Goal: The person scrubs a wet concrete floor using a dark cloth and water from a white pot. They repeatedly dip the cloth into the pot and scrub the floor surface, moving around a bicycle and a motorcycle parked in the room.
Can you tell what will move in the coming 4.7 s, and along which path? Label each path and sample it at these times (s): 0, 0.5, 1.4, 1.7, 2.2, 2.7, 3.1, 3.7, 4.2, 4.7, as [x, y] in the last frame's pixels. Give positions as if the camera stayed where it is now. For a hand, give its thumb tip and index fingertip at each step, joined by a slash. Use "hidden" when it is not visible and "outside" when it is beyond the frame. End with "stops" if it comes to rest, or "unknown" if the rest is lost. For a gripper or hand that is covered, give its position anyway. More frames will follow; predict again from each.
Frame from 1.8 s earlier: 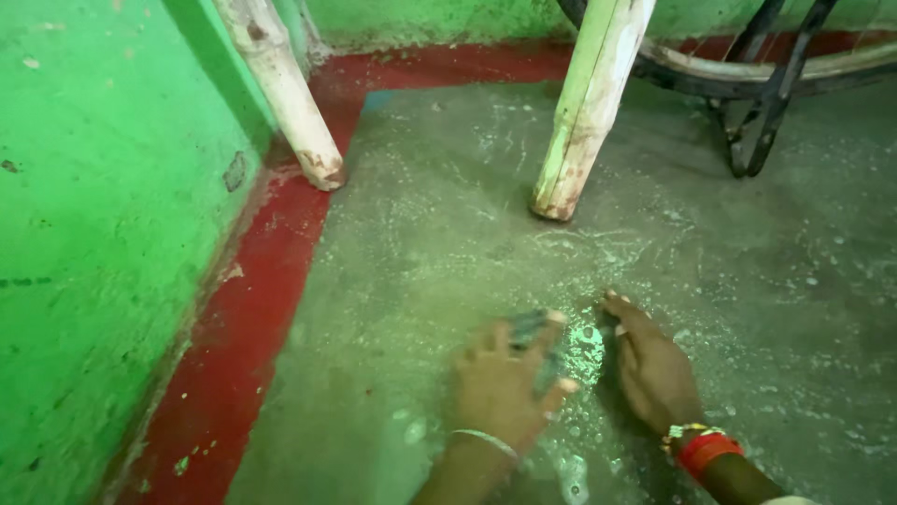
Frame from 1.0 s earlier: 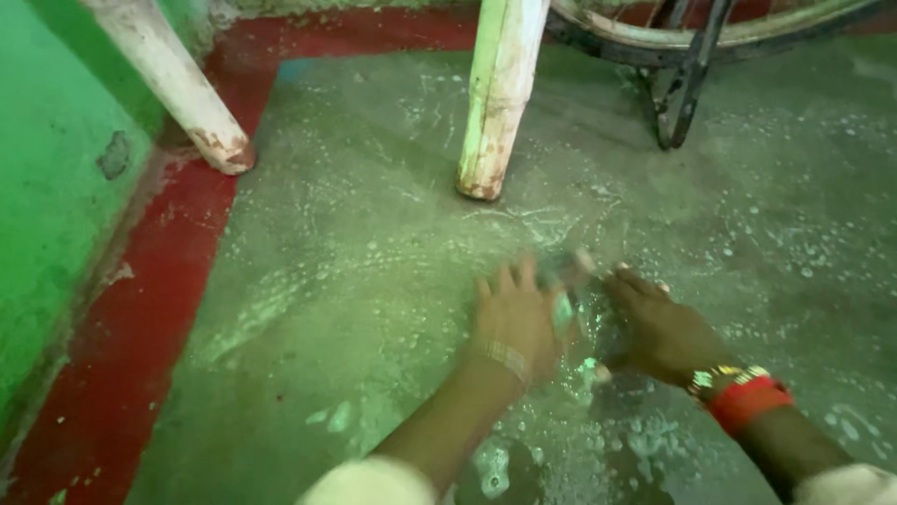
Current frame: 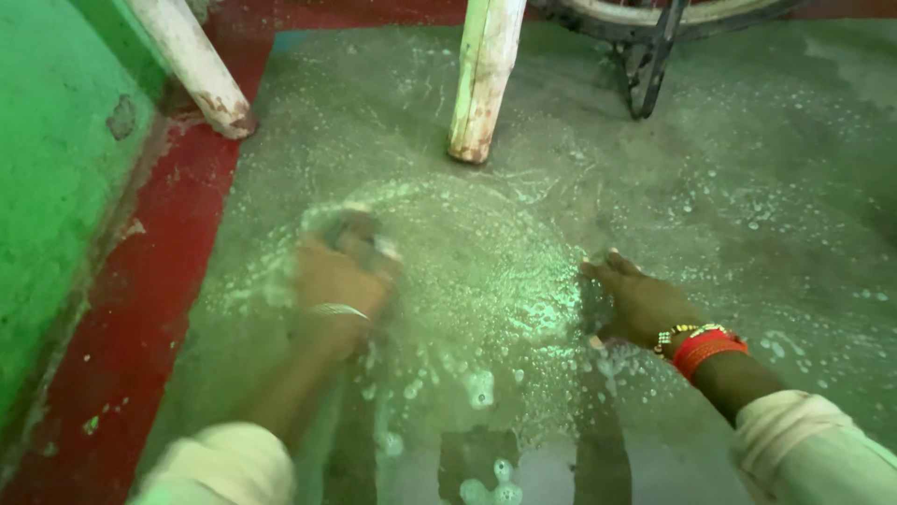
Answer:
dark oval scrub brush: [356, 244] [360, 240] [361, 265] [172, 233] [151, 265] [163, 303] [101, 309] [187, 309] [390, 447] [227, 350]
left hand: [381, 246]/[341, 237] [386, 269]/[377, 204] [374, 299]/[376, 252] [210, 250]/[182, 203] [187, 287]/[165, 238] [188, 330]/[172, 280] [135, 323]/[105, 286] [215, 336]/[191, 282] [418, 483]/[432, 423] [267, 371]/[233, 319]
right hand: [603, 346]/[588, 265] [602, 358]/[570, 262] [427, 356]/[455, 275] [403, 382]/[426, 278] [401, 380]/[425, 274] [404, 379]/[429, 277] [403, 376]/[427, 286] outside/[269, 498] [458, 335]/[468, 294] [393, 339]/[413, 301]

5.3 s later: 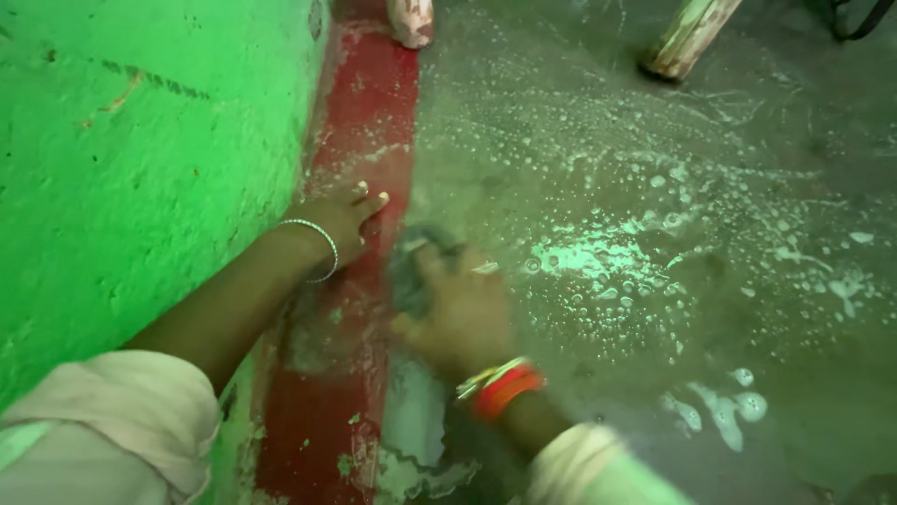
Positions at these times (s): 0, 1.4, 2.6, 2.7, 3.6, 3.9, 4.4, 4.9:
dark oval scrub brush: [422, 269] [495, 307] [586, 299] [470, 333] [806, 313] [509, 365] [593, 276] [420, 192]
left hand: [356, 236]/[379, 194] [377, 268]/[386, 210] [437, 204]/[439, 165] [492, 173]/[483, 130] [470, 255]/[475, 201] [477, 258]/[482, 206] [573, 263]/[526, 228] [447, 217]/[398, 174]
right hand: [403, 325]/[422, 250] [487, 350]/[490, 274] [552, 332]/[563, 278] [456, 396]/[454, 313] [766, 333]/[818, 279] [517, 422]/[525, 336] [628, 263]/[621, 229] [694, 282]/[707, 224]

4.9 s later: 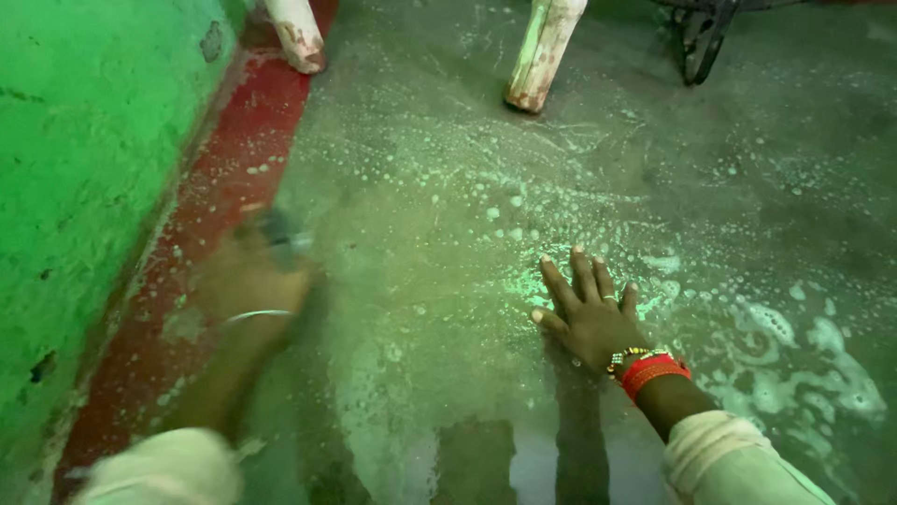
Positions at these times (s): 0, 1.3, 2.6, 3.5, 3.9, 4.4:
dark oval scrub brush: [278, 240] [505, 201] [587, 238] [431, 187] [686, 284] [570, 300]
left hand: [304, 262]/[258, 223] [514, 238]/[491, 219] [598, 268]/[619, 201] [459, 209]/[438, 159] [683, 326]/[687, 248] [503, 262]/[486, 245]
right hand: [536, 316]/[547, 263] [552, 336]/[589, 249] [562, 344]/[616, 244] [681, 342]/[684, 273] [715, 310]/[717, 269] [546, 352]/[573, 279]

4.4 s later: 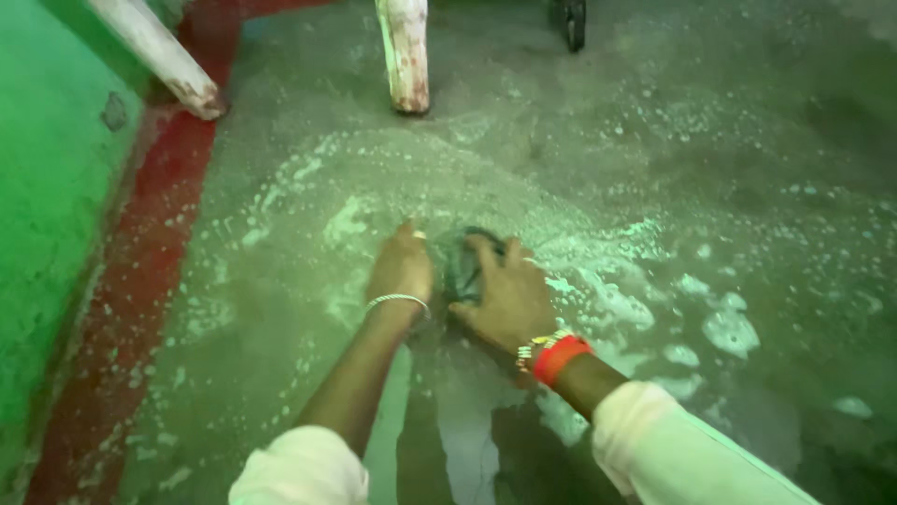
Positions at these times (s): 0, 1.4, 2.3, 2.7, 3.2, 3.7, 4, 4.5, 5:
dark oval scrub brush: [472, 267] [565, 250] [607, 158] [731, 224] [710, 233] [585, 193] [800, 137] [766, 177] [627, 234]
left hand: [424, 240]/[412, 227] [519, 320]/[502, 262] [461, 224]/[450, 179] [528, 247]/[524, 180] [503, 231]/[517, 167] [504, 197]/[525, 154] [509, 206]/[518, 135] [531, 185]/[552, 160] [528, 218]/[538, 176]
right hand: [453, 318]/[476, 246] [540, 298]/[551, 235] [581, 196]/[595, 148] [702, 245]/[738, 202] [676, 256]/[687, 199] [572, 234]/[573, 180] [755, 146]/[799, 107] [729, 189]/[771, 151] [606, 281]/[606, 221]

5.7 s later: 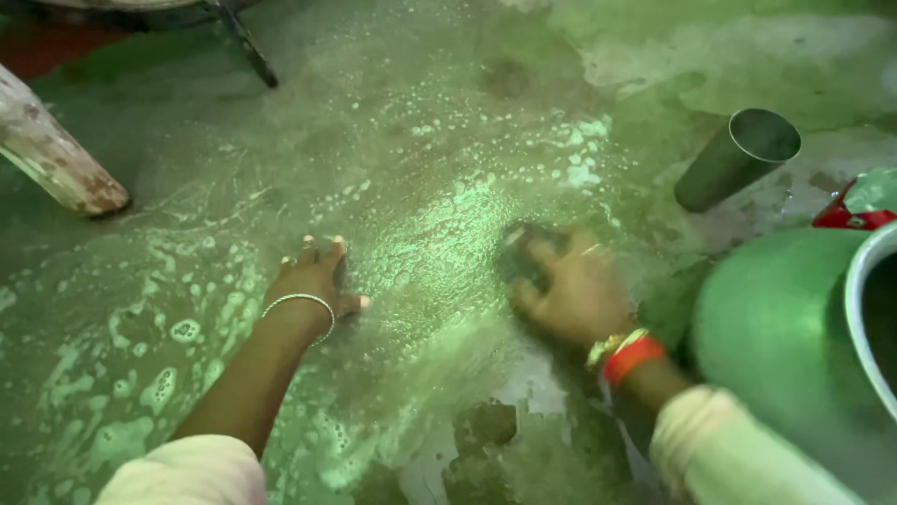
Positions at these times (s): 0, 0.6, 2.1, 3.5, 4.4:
dark oval scrub brush: [530, 261] [592, 241] [545, 245] [545, 245] hidden
dark patterned cloth rag: hidden hidden outside [338, 40] [322, 73]
left hand: [367, 307]/[339, 237] [367, 307]/[341, 250] outside outside [330, 106]/[344, 74]
right hand: [518, 288]/[526, 242] [553, 265]/[582, 215] outside outside [395, 115]/[418, 73]

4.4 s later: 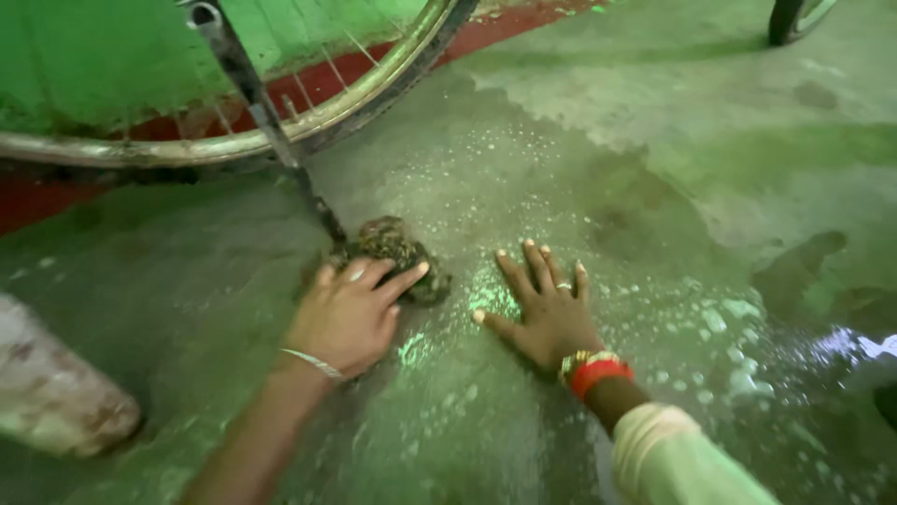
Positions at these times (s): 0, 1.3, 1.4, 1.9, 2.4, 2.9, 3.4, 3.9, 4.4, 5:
dark patterned cloth rag: [388, 267] [419, 158] [429, 178] [511, 194] [546, 130] [452, 78] [598, 239] [654, 238] [541, 131] [492, 164]
left hand: [398, 310]/[415, 265] [423, 197]/[417, 177] [426, 218]/[421, 193] [480, 220]/[489, 199] [534, 174]/[544, 154] [476, 114]/[471, 94] [547, 242]/[568, 238] [618, 276]/[643, 256] [553, 156]/[554, 114] [483, 188]/[502, 164]
right hand: [480, 314]/[503, 251] [500, 271]/[548, 229] [506, 270]/[557, 231] [504, 237]/[551, 187] [528, 230]/[584, 182] [608, 277]/[647, 228] [645, 252]/[699, 211] [693, 255]/[756, 227] [661, 326]/[701, 272] [673, 316]/[731, 265]

